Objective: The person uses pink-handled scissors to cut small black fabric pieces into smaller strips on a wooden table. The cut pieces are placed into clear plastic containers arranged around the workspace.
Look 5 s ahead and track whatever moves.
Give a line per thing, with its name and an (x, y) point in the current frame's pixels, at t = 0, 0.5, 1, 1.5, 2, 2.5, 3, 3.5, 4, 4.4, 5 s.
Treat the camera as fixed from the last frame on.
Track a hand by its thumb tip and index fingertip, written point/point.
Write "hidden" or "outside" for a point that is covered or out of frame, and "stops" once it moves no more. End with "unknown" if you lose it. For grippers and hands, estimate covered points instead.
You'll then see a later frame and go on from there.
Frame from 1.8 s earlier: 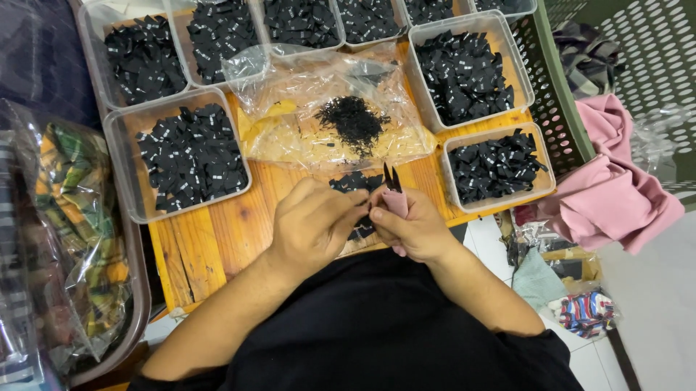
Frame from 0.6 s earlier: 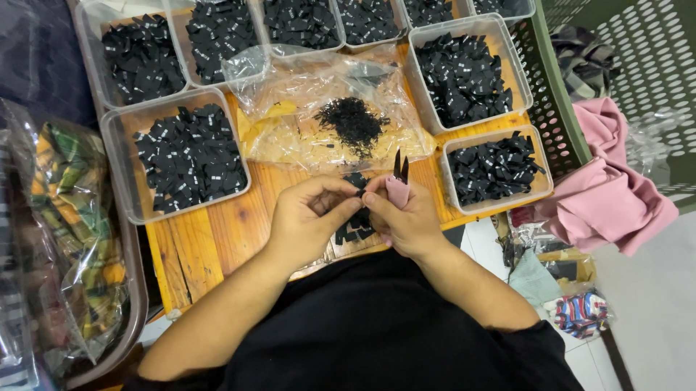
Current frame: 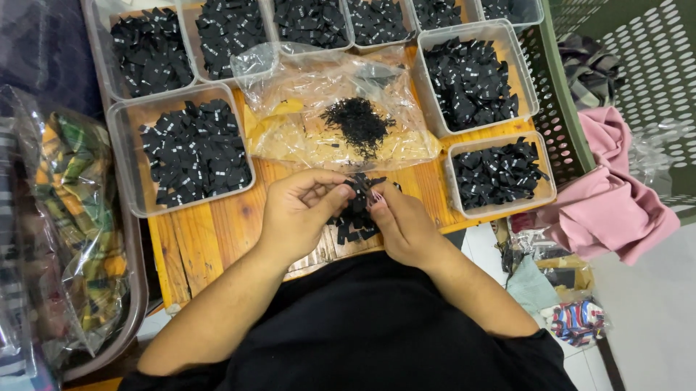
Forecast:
pink-handled thread snips: (374, 197) (372, 197) (369, 198) (367, 193) (361, 172) stops
small black fabric label: (355, 185) (354, 184) (354, 187) (353, 182) (347, 163) stops
left hand: (347, 188)/(348, 178) (349, 187)/(348, 177) (348, 191)/(346, 181) (350, 185)/(349, 178) (342, 160)/(342, 156) (342, 156)/(344, 152) (344, 160)/(344, 153) stops
right hand: (378, 201)/(367, 205) (372, 202)/(363, 200) (373, 201)/(366, 208) (370, 193)/(364, 205) (364, 172)/(365, 190) (373, 166)/(369, 187) (368, 172)/(367, 186) (367, 172)/(367, 186) (372, 168)/(366, 185) (368, 174)/(365, 185) (366, 171)/(367, 186)

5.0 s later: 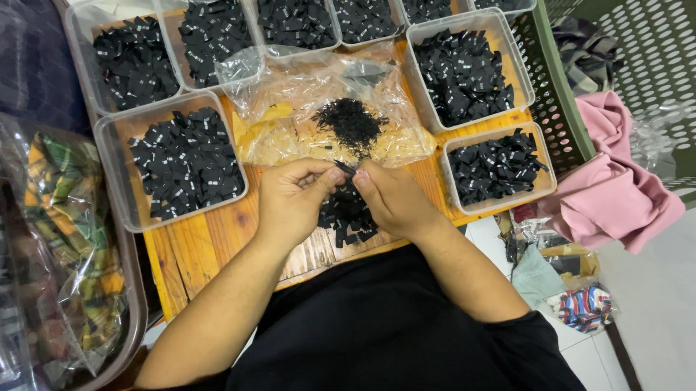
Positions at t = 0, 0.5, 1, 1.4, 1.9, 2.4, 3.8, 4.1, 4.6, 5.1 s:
pink-handled thread snips: (358, 174) (370, 167) (595, 336) (636, 380) (460, 179) (389, 171) (352, 183) (350, 182) (346, 181) (343, 174)
small black fabric label: (343, 168) (339, 161) (335, 163) (327, 162) (322, 162) (338, 168) (340, 175) (337, 174) (334, 171) (330, 164)
left hand: (337, 167)/(339, 164) (333, 163)/(339, 157) (319, 159)/(335, 158) (316, 159)/(327, 155) (324, 164)/(324, 153) (334, 172)/(332, 160) (332, 173)/(316, 156) (332, 172)/(314, 155) (330, 170)/(314, 156) (325, 166)/(311, 151)
right hand: (361, 175)/(363, 190) (372, 171)/(377, 185) (585, 375)/(517, 334) outside (417, 191)/(432, 192) (375, 172)/(367, 175) (352, 187)/(347, 191) (351, 187)/(348, 191) (346, 185)/(345, 191) (344, 178)/(346, 189)

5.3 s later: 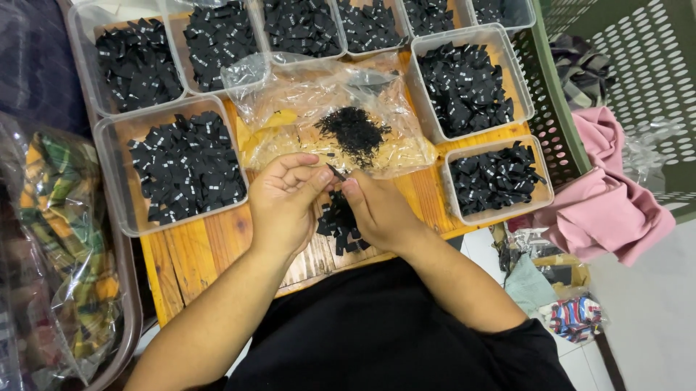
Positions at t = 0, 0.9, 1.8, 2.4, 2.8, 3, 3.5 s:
pink-handled thread snips: (347, 180) (411, 194) (421, 208) (425, 209) (441, 214) (439, 207) (414, 204)
left hand: (328, 173)/(314, 158) (318, 172)/(313, 157) (166, 87)/(140, 72) (129, 67)/(107, 43) (330, 210)/(343, 201) (326, 218)/(332, 211) (311, 226)/(317, 210)
right hand: (348, 183)/(349, 198) (417, 193)/(399, 217) (429, 215)/(407, 219) (431, 217)/(412, 216) (458, 219)/(427, 222) (455, 214)/(428, 220) (419, 207)/(408, 222)

